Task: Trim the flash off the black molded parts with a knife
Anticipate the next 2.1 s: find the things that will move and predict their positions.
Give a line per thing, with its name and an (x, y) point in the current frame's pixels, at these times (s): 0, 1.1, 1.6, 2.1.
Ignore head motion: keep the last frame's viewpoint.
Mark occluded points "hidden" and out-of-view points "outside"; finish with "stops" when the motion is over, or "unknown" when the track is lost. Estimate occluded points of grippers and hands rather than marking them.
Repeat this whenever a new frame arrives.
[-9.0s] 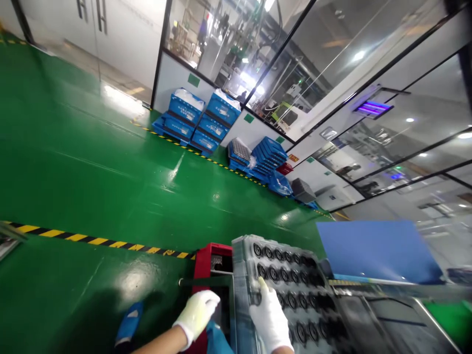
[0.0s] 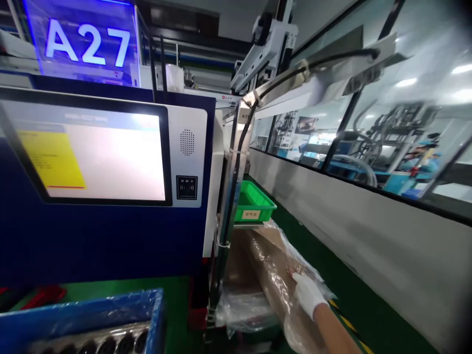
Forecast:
plastic-wrapped brown cardboard sheet: (284, 285) hidden outside outside

